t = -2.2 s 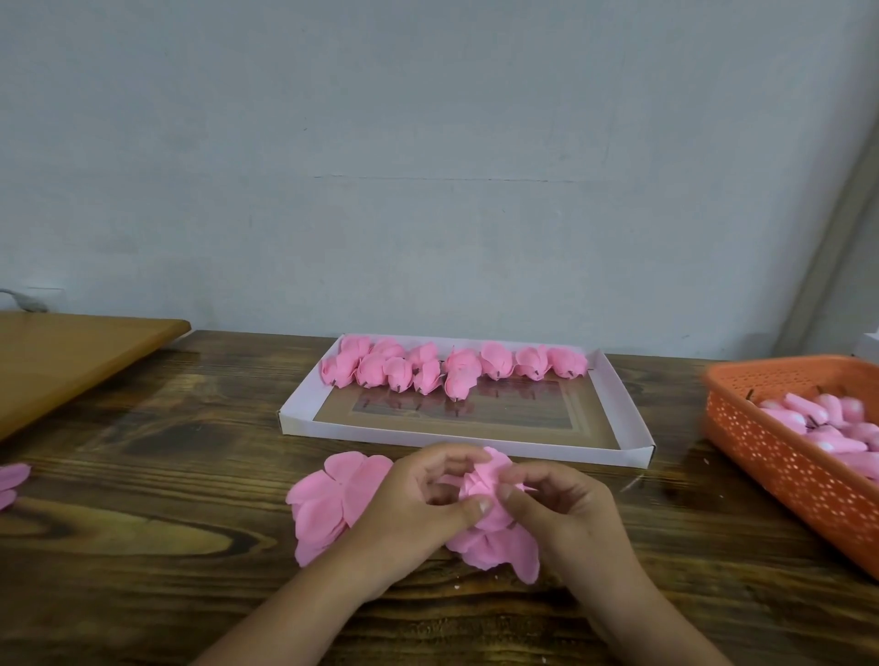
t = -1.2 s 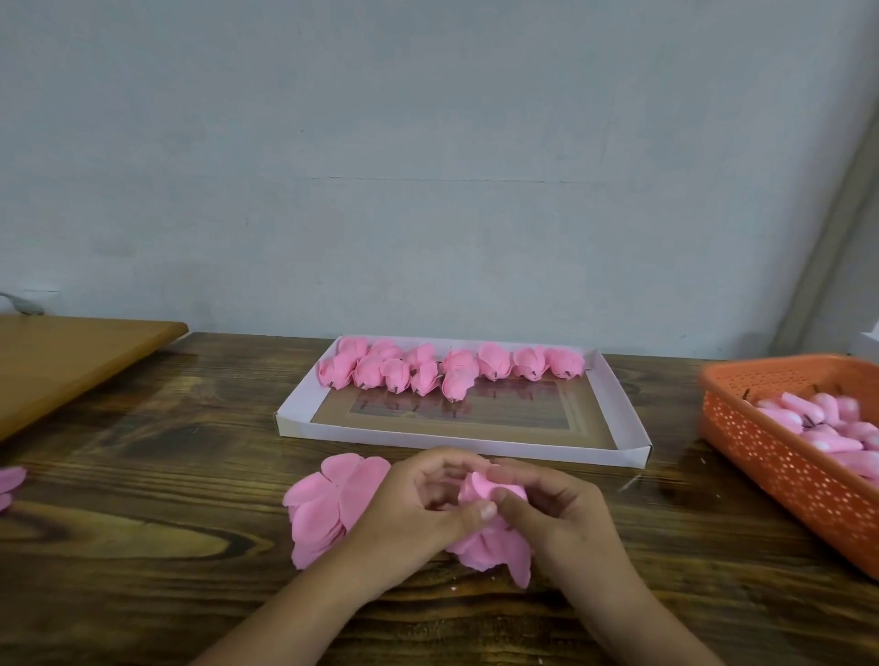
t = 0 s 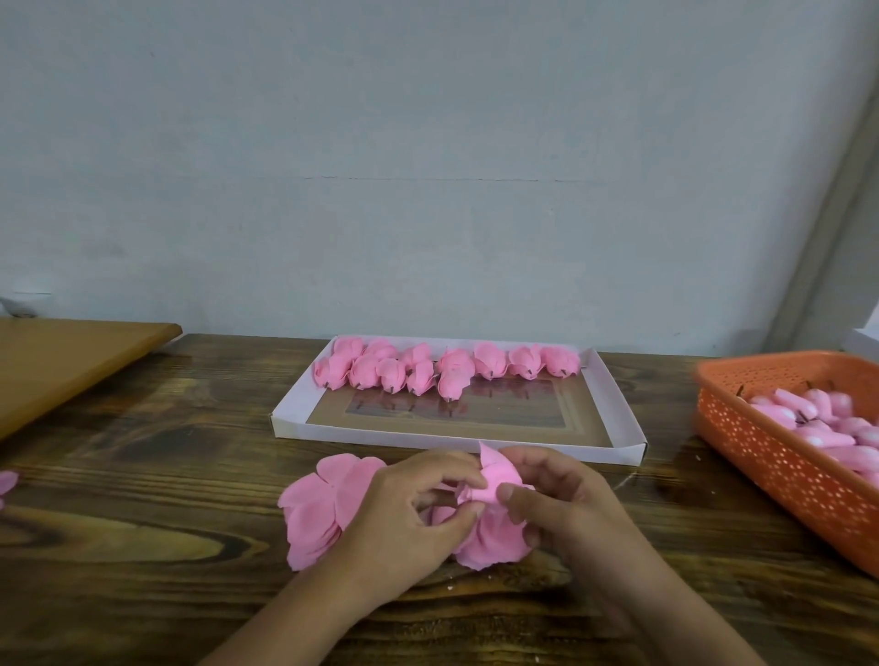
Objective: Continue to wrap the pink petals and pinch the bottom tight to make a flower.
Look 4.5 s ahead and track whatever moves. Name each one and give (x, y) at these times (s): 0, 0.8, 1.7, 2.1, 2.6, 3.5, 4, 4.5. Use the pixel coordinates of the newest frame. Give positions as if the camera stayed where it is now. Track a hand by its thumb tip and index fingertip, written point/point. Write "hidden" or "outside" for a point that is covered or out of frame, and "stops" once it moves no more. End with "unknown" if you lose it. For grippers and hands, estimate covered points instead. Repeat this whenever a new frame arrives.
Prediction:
pink rose flower: (494, 482) (487, 478) (494, 495) (495, 503) (503, 511) (495, 489) (500, 491) (490, 470)
left hand: (477, 501)/(496, 470) (487, 493)/(483, 437) (486, 507)/(495, 484) (480, 500)/(489, 487) (495, 518)/(505, 496) (476, 495)/(492, 467) (489, 496)/(492, 480) (466, 481)/(471, 481)
right hand: (497, 497)/(488, 461) (489, 491)/(488, 462) (502, 482)/(492, 428) (537, 472)/(527, 485) (505, 487)/(499, 499) (484, 503)/(500, 436) (468, 517)/(497, 440) (506, 476)/(511, 444)

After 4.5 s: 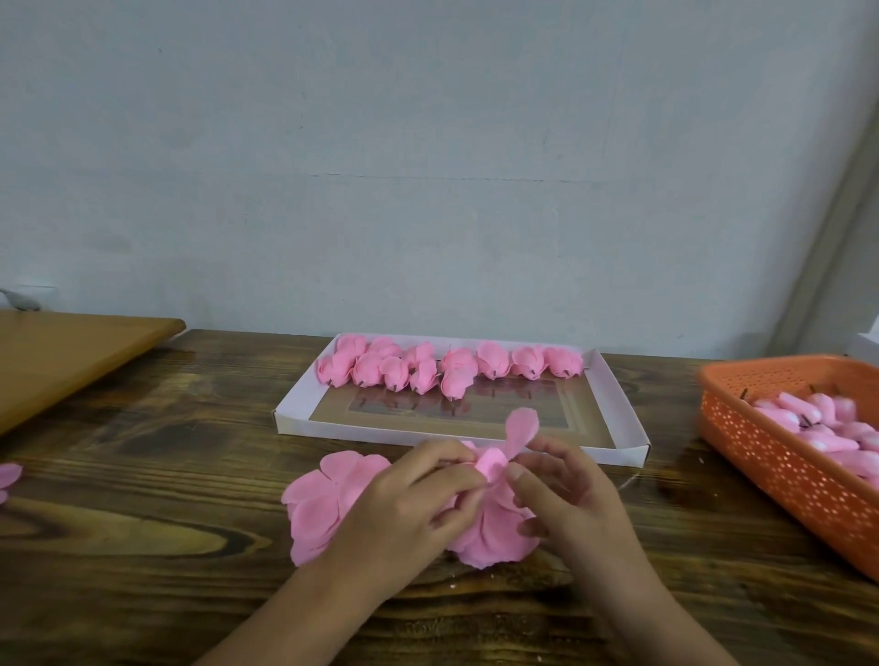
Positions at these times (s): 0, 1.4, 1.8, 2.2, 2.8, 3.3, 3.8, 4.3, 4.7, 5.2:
pink rose flower: (494, 470) (493, 471) (500, 473) (495, 469) (490, 472) (488, 475) (485, 476) (494, 478) (496, 481) (491, 487)
left hand: (470, 480)/(475, 479) (483, 491)/(481, 489) (493, 501)/(496, 467) (523, 495)/(503, 439) (504, 486)/(490, 453) (486, 491)/(480, 431) (491, 498)/(483, 438) (497, 498)/(494, 435) (482, 483)/(494, 449) (464, 462)/(492, 451)
right hand: (511, 476)/(515, 444) (510, 483)/(508, 471) (511, 491)/(497, 454) (507, 488)/(507, 454) (502, 485)/(509, 452) (510, 479)/(510, 447) (507, 484)/(498, 485) (491, 485)/(491, 453) (497, 482)/(502, 451) (500, 493)/(503, 452)

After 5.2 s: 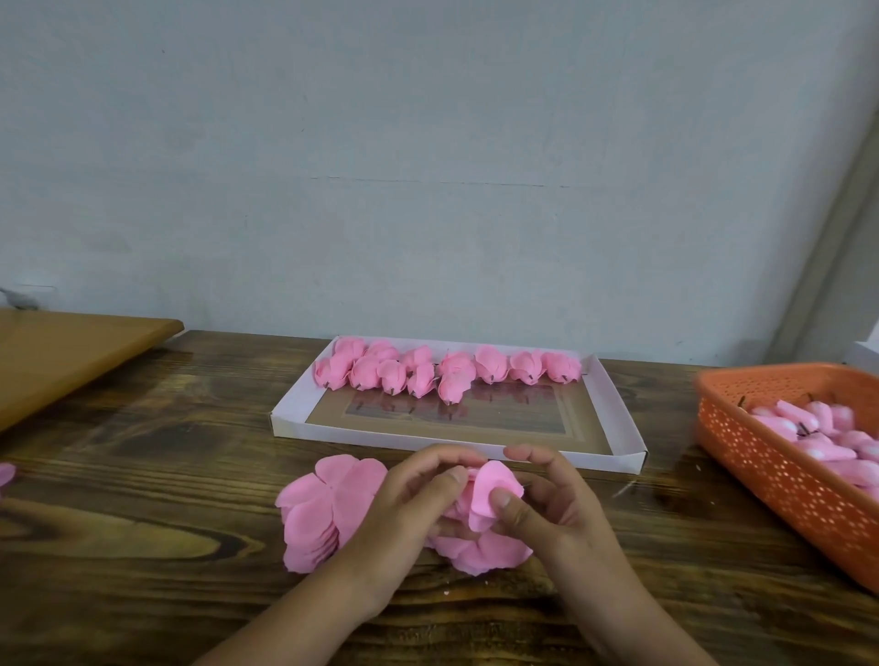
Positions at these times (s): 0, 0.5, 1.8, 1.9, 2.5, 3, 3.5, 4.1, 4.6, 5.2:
pink rose flower: (486, 493) (478, 503) (481, 507) (482, 507) (485, 495) (463, 488) (442, 500) (435, 503) (433, 518) (415, 528)
left hand: (459, 467)/(487, 457) (468, 483)/(496, 469) (477, 484)/(495, 470) (475, 485)/(495, 477) (486, 509)/(496, 486) (528, 522)/(503, 451) (493, 477)/(494, 495) (469, 450)/(474, 506) (450, 437)/(432, 485) (430, 427)/(418, 476)
right hand: (494, 500)/(499, 457) (484, 514)/(490, 467) (484, 502)/(480, 475) (488, 497)/(476, 475) (492, 490)/(486, 473) (476, 503)/(445, 473) (461, 514)/(425, 498) (454, 541)/(449, 583) (435, 549)/(420, 535) (413, 558)/(404, 589)

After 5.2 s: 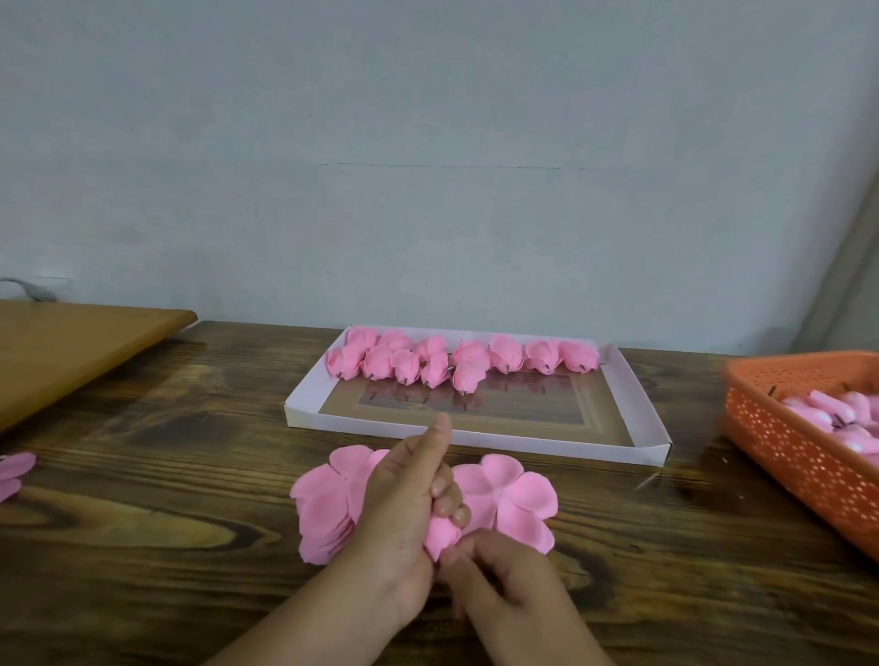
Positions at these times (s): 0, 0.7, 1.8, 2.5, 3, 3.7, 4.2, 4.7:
pink rose flower: (434, 522) (435, 527) (437, 524) (438, 534) (435, 537) (461, 536) (534, 456) (495, 485)
left hand: (448, 418)/(436, 469) (442, 432)/(428, 472) (451, 432)/(434, 471) (447, 441)/(437, 477) (450, 436)/(435, 470) (458, 435)/(460, 421) (492, 426)/(481, 418) (548, 502)/(518, 440)
right hand: (432, 553)/(424, 584) (442, 561)/(446, 582) (461, 559)/(455, 595) (447, 562)/(437, 611) (433, 594)/(423, 606) (434, 575)/(436, 547) (529, 485)/(518, 450) (515, 501)/(505, 458)

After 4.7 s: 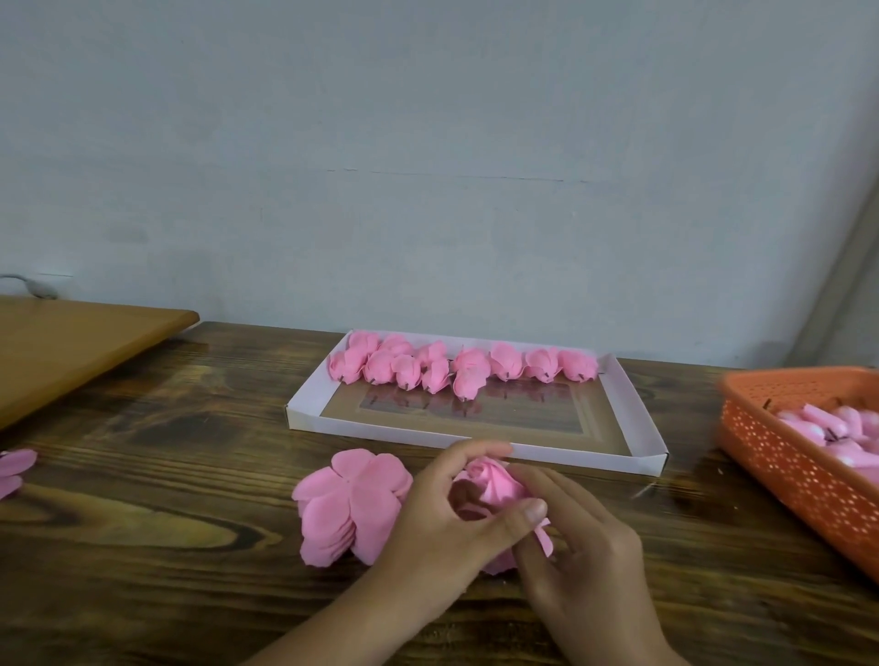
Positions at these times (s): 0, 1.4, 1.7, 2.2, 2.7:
pink rose flower: (497, 490) (507, 499) (511, 501) (508, 501) (471, 506)
left hand: (549, 508)/(520, 446) (512, 482)/(519, 461) (511, 486)/(524, 464) (506, 485)/(516, 471) (542, 485)/(533, 484)
right hand: (516, 507)/(507, 464) (515, 515)/(507, 490) (509, 518)/(503, 492) (504, 520)/(496, 478) (484, 542)/(449, 503)

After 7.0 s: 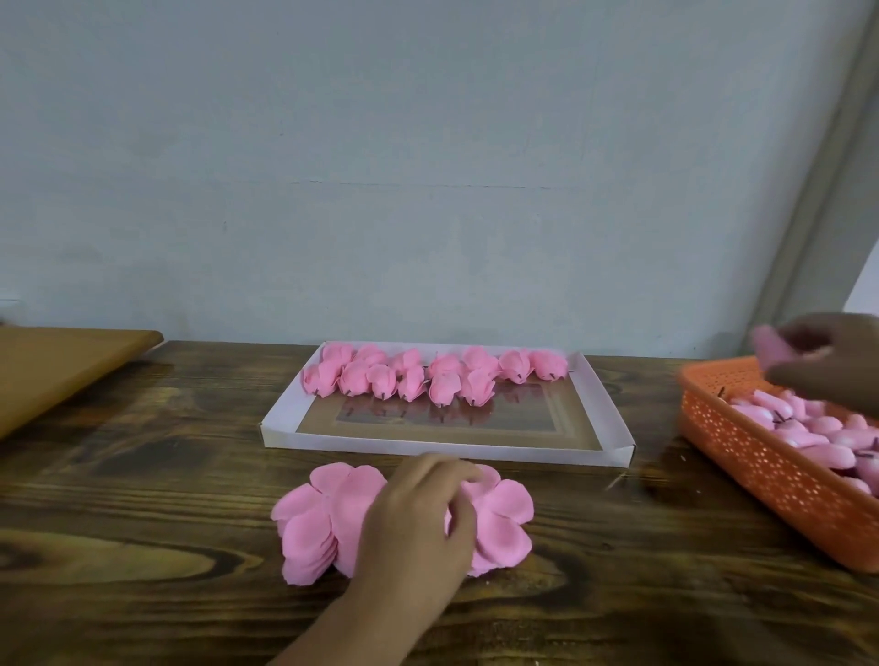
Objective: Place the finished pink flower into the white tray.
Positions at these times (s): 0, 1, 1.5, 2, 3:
pink foam bud core: (773, 350) (501, 464) stops
left hand: (453, 483)/(483, 481) (446, 496)/(461, 473) (452, 492)/(462, 474) (449, 490)/(455, 465) (449, 471)/(454, 462)
right hand: (767, 372)/(772, 368) (493, 485)/(483, 470) stops

